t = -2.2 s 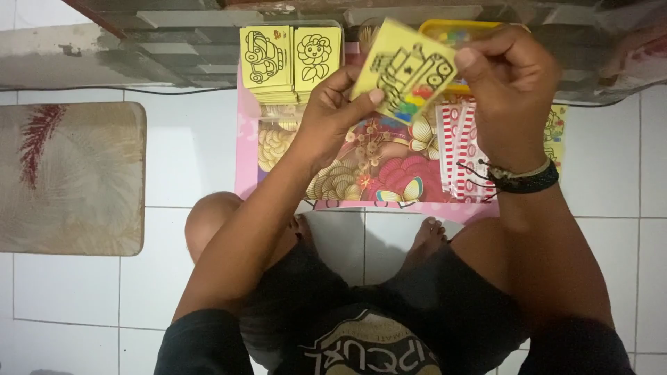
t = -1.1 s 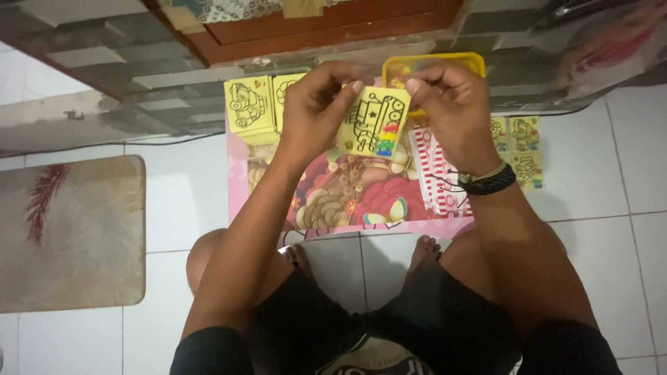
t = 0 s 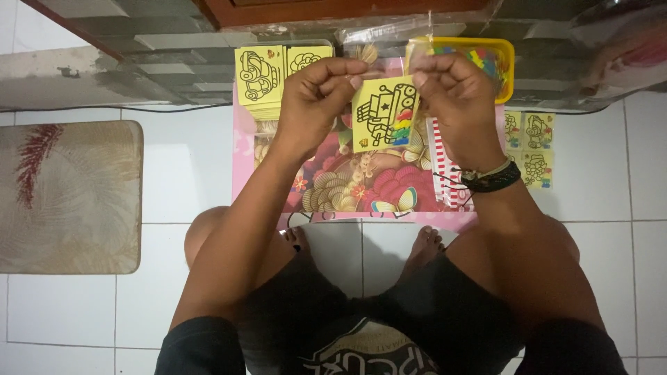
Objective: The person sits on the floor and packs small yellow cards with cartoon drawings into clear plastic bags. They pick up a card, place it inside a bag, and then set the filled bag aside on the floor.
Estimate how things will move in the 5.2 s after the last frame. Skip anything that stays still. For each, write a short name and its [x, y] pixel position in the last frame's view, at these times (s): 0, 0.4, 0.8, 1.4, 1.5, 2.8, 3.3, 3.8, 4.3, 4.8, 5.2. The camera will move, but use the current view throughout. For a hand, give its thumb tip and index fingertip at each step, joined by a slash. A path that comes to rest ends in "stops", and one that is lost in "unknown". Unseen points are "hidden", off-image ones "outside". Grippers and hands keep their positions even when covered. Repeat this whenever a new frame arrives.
bagged yellow tank card: [386, 114] [381, 115] [384, 110] [375, 103] [375, 113] [382, 103] [380, 85] [400, 85] [598, 125] [574, 182] [565, 168]
left hand: [359, 82]/[362, 68] [348, 76]/[362, 72] [363, 96]/[370, 70] [359, 102]/[362, 96] [361, 103]/[360, 95] [356, 91]/[347, 90] [347, 79]/[338, 75] [361, 84]/[356, 75] [400, 124]/[400, 105] [415, 152]/[416, 148] [415, 145]/[417, 141]
right hand: [415, 77]/[417, 66] [408, 86]/[414, 64] [409, 87]/[414, 67] [404, 96]/[406, 95] [403, 93]/[408, 93] [405, 87]/[410, 80] [405, 92]/[404, 77] [426, 82]/[427, 73] [614, 132]/[643, 136] [573, 192]/[579, 192] [563, 180]/[561, 175]

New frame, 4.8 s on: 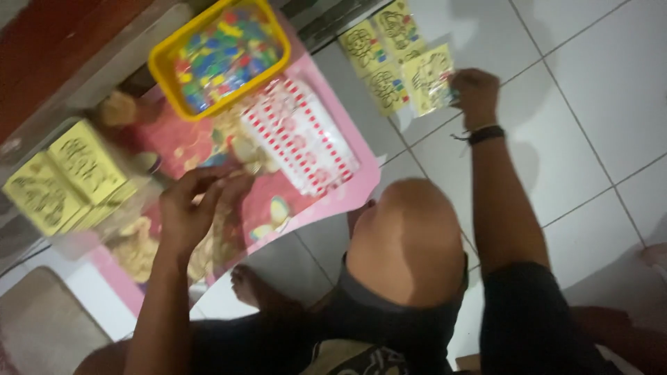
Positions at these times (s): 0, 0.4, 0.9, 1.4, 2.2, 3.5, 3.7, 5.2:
bagged yellow tank card: [430, 79] [423, 67] [412, 69] [412, 68] [416, 59] stops
left hand: [222, 181]/[223, 174] [226, 166]/[229, 159] [234, 152]/[238, 147] [355, 45]/[362, 39] [351, 50]/[353, 42] stops
right hand: [447, 81]/[452, 77] [441, 66]/[438, 61] [433, 68]/[439, 72] [436, 63]/[429, 70] [374, 81]/[410, 49] [404, 63]/[428, 42] [402, 66]/[426, 44] [372, 48]/[401, 19]

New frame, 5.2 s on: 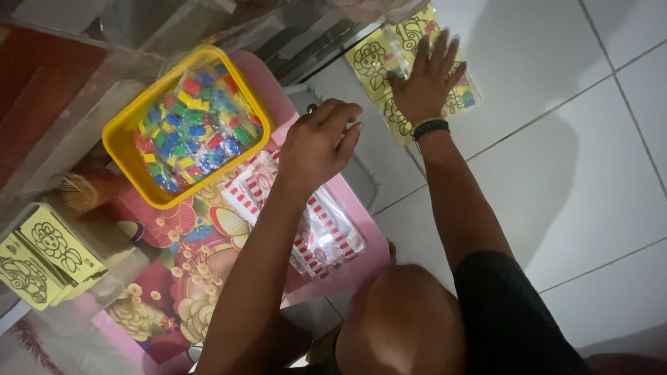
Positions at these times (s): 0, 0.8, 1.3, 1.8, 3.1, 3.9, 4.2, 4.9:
red-and-white striped bag pack: [307, 221] [307, 221] [307, 221] [307, 221] [307, 221] [271, 237] [171, 343] [164, 354]
left hand: [354, 125]/[357, 113] [315, 199]/[323, 211] [18, 331]/outside [32, 364]/[13, 346] [163, 332]/[136, 300] [159, 324]/[137, 295] [174, 368]/[141, 297] [145, 339]/[149, 328]
right hand: [389, 73]/[427, 37] [467, 126]/[465, 111] [67, 331]/[27, 308] [169, 168]/[164, 156] [272, 189]/[296, 200] [271, 217]/[275, 218] [165, 333]/[164, 307] [188, 309]/[166, 308]

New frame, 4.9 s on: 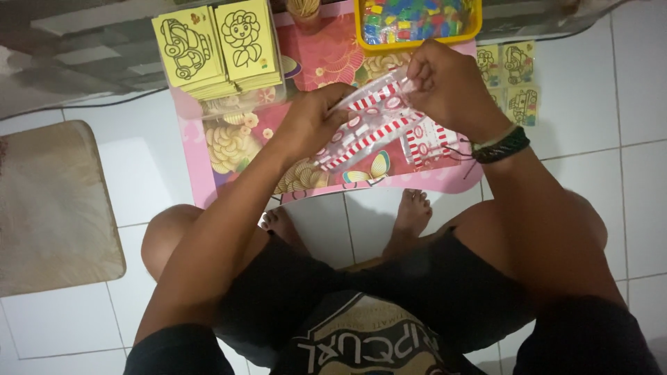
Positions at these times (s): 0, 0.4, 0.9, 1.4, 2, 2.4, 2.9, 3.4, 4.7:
red-and-white striped bag pack: [370, 123] [382, 125] [421, 108] [428, 111] [375, 127] stops
clear plastic bag: hidden [413, 72] [465, 49] outside [292, 58] [284, 67] [290, 43] [299, 60] [314, 118]
left hand: [348, 113]/[359, 104] [365, 116]/[371, 105] [404, 97]/[405, 91] [414, 83]/[384, 22] [230, 30]/[225, 12] [280, 57]/[279, 38] [290, 57]/[281, 14] [302, 79]/[285, 28] [311, 132]/[319, 93]
right hand: [402, 100]/[412, 80] [429, 64]/[425, 68] [513, 10]/[503, 13] outside [347, 48]/[349, 27] [296, 69]/[298, 56] [316, 58]/[320, 49] [313, 67]/[304, 10] [326, 80]/[320, 50]

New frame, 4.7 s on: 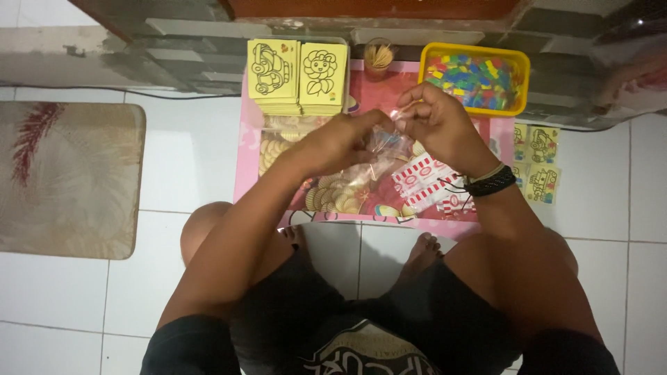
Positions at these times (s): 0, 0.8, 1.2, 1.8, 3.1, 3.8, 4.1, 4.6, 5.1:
clear plastic bag: [377, 151] [296, 151] [289, 148] [288, 147] [350, 166] [375, 182] [383, 182] [392, 170] [377, 176]
yellow car card: [272, 69] [272, 69] [272, 69] [269, 68] [394, 103] [402, 136] [423, 129] [467, 102] [448, 117]
left hand: [371, 163]/[388, 132] [268, 166]/[271, 169] [253, 166]/[265, 167] [244, 163]/[261, 168] [323, 159]/[320, 163] [374, 155]/[376, 145] [374, 158]/[382, 151] [383, 150]/[390, 149] [377, 149]/[380, 148]
right hand: [397, 123]/[398, 98] [294, 102]/[290, 86] [273, 94]/[275, 79] [277, 100]/[279, 81] [415, 100]/[451, 120] [430, 151]/[437, 146] [458, 145]/[460, 141] [501, 115]/[501, 104] [479, 122]/[487, 134]

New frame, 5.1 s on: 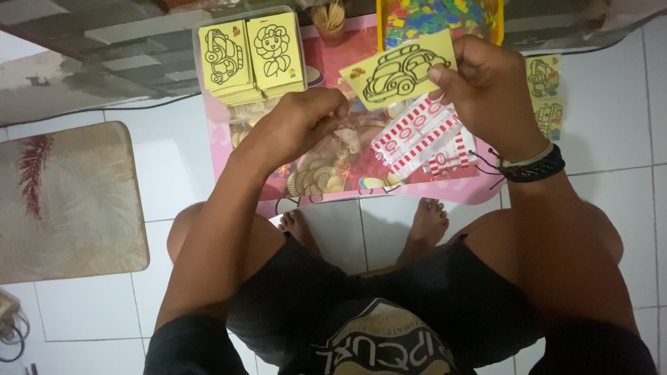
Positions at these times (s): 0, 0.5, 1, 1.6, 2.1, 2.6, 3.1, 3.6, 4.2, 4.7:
clear plastic bag: [339, 151] [334, 155] [342, 154] [356, 141] [372, 126] [372, 130] [374, 128] [362, 143] [367, 136] [365, 143]
yellow car card: [400, 71] [395, 96] [400, 92] [394, 107] [381, 116] [375, 130] [372, 130] [358, 150] [366, 143] [364, 149]
left hand: [334, 122]/[334, 120] [340, 128]/[356, 83] [361, 120]/[363, 126] [369, 118]/[356, 132] [366, 109]/[371, 109] [372, 108]/[377, 106] [366, 102]/[375, 98] [362, 98]/[369, 87] [367, 116]/[374, 62] [353, 127]/[359, 114]
right hand: [432, 69]/[444, 81] [425, 88]/[460, 91] [429, 77]/[462, 85] [415, 89]/[431, 94] [406, 99]/[416, 98] [397, 107]/[399, 98] [390, 103]/[394, 97] [372, 124]/[374, 117] [384, 110]/[385, 105] [378, 112]/[382, 110]

